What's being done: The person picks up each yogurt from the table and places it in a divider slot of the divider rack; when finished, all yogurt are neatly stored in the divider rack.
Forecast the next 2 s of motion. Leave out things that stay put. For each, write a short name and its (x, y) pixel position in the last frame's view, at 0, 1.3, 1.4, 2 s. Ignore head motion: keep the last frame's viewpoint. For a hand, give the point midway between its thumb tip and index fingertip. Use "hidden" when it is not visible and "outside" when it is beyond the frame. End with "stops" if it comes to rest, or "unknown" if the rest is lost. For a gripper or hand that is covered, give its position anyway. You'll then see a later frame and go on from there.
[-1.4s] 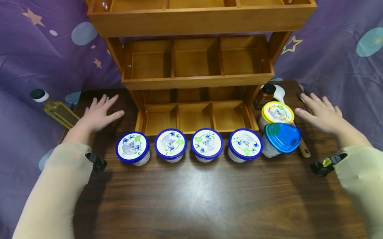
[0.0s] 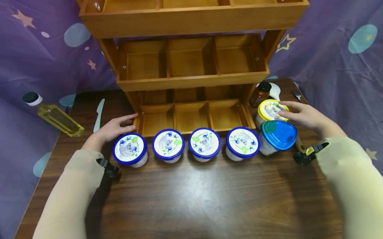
yogurt cup with yellow-rimmed lid: (272, 114) (272, 111) (271, 111) (276, 104)
right hand: (282, 108) (273, 108) (273, 108) (279, 103)

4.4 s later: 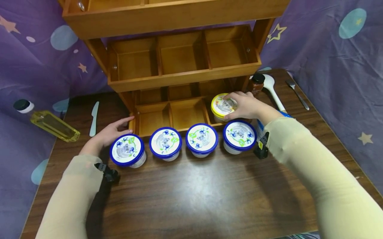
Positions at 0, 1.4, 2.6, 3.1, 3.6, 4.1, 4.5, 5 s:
yogurt cup with triangular blue lid: (264, 127) (264, 127) (269, 126) (268, 127) (270, 122) (273, 110) (271, 100) (254, 94)
right hand: (229, 109) (256, 102) (272, 118) (274, 122) (276, 120) (281, 110) (279, 101) (264, 97)

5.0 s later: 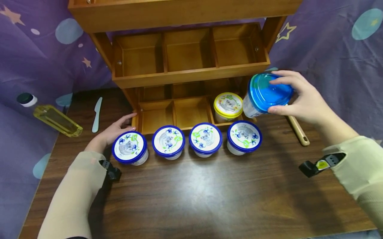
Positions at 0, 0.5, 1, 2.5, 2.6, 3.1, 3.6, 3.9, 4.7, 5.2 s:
yogurt cup with triangular blue lid: (267, 94) (245, 97) (218, 103) (196, 107) (195, 107) (193, 109) stops
right hand: (272, 98) (249, 100) (224, 106) (203, 108) (203, 108) (201, 109) (201, 111) (204, 110) (220, 106) (234, 110)

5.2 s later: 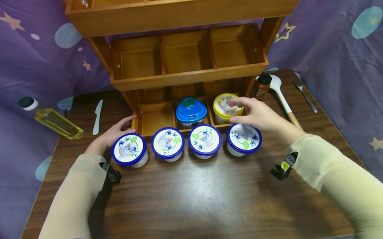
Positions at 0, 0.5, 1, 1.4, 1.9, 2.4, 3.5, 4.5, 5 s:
blueberry yogurt cup with blue rim: (244, 139) (244, 139) (243, 139) (243, 138) (244, 136) (245, 122) (212, 106) (163, 109) (156, 112)
right hand: (233, 111) (245, 127) (248, 134) (247, 139) (248, 135) (249, 124) (217, 107) (171, 114) (165, 117)

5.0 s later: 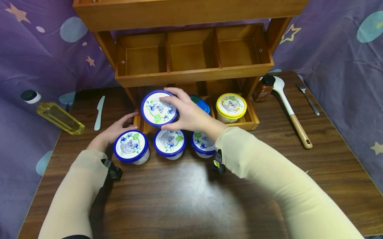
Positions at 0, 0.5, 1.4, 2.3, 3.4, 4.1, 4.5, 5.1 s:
blueberry yogurt cup with blue rim: (160, 110) (156, 109) (148, 110) (151, 115) stops
right hand: (168, 115) (163, 113) (154, 112) (157, 116) (161, 116) (169, 120) (187, 127) (203, 136)

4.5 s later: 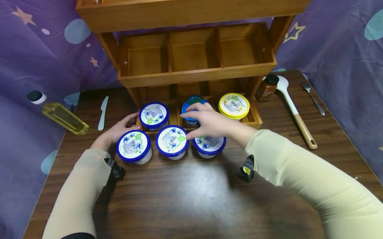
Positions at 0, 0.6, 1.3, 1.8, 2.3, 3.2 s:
blueberry yogurt cup with blue rim: (209, 141) (209, 141) (209, 142) (209, 141) (216, 127) (248, 59)
right hand: (189, 127) (205, 137) (215, 147) (215, 146) (225, 135) (259, 74)

